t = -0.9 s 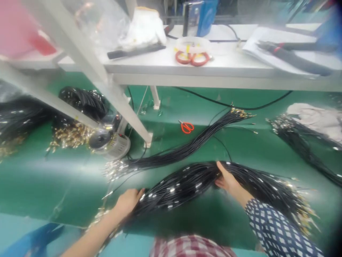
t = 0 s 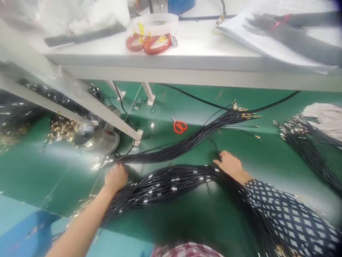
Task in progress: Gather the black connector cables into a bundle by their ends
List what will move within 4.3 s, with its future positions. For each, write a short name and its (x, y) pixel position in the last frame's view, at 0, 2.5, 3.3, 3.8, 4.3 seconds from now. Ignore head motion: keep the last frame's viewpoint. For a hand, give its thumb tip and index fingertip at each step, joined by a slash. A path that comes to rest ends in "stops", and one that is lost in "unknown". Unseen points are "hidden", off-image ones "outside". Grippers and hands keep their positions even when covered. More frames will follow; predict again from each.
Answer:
thick bundle of black connector cables: (190, 176) (191, 174) (187, 168) (195, 191) (188, 190)
right hand: (216, 160)/(220, 157) (244, 230)/(242, 208) (218, 178)/(225, 151) (239, 206)/(236, 194) (222, 202)/(217, 178)

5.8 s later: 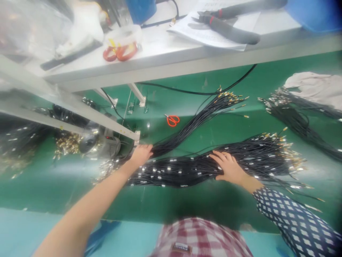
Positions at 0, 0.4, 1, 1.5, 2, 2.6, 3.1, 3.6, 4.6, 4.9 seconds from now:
thick bundle of black connector cables: (195, 169) (191, 169) (192, 170) (186, 158) (189, 171) (194, 193) (196, 197) (166, 201) (144, 225) (147, 224)
medium bundle of black connector cables: hidden hidden hidden hidden (194, 144) (194, 144) (198, 145) (170, 154) stops
left hand: (151, 151)/(151, 149) (136, 159)/(137, 159) (147, 160)/(147, 152) (163, 174)/(161, 156) (168, 184)/(171, 172) (188, 194)/(181, 174) (187, 208)/(180, 198) (151, 210)/(151, 194) (121, 215)/(121, 215) (120, 213)/(119, 215)
right hand: (219, 174)/(210, 155) (218, 173)/(209, 154) (228, 174)/(224, 155) (218, 131)/(217, 123) (205, 175)/(203, 160) (195, 183)/(198, 188) (169, 153)/(167, 153) unknown

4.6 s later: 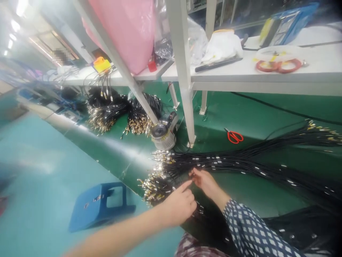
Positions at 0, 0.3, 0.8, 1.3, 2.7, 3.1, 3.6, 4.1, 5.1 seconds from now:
thick bundle of black connector cables: (214, 232) (211, 234) (214, 229) (220, 234) (251, 232) (293, 237) (311, 235) outside outside
medium bundle of black connector cables: (256, 170) (256, 170) (256, 170) (255, 173) (233, 162) (245, 163) (249, 157) (228, 150) (267, 147)
left hand: (189, 206)/(188, 207) (181, 204)/(180, 205) (182, 233)/(185, 230) (178, 213)/(180, 203) (192, 200)/(192, 191) (317, 190)/outside outside (337, 161)/(325, 151) outside
right hand: (193, 167)/(194, 171) (192, 169)/(194, 173) (194, 164)/(195, 168) (191, 152)/(192, 156) (301, 213)/(296, 216) (309, 213)/(308, 207) (316, 211)/(313, 203) outside outside

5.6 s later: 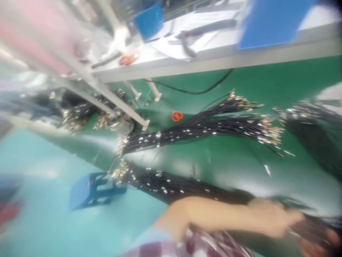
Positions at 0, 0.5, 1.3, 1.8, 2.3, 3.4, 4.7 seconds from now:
thick bundle of black connector cables: (208, 194) (187, 198) (146, 202) (127, 218) outside (139, 233) (138, 227)
left hand: (284, 230)/(302, 228) (142, 191)/(143, 196) (130, 193)/(131, 191) (92, 228)/(98, 219) unknown

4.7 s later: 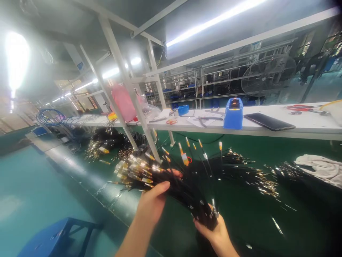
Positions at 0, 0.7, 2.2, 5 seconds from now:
thick bundle of black connector cables: (184, 193) (183, 197) (180, 198) hidden
left hand: (170, 182)/(173, 174) (189, 192)/(192, 173) (186, 176)/(187, 170) unknown
right hand: (196, 221)/(196, 213) (186, 231)/(186, 220) (195, 197)/(195, 200) unknown

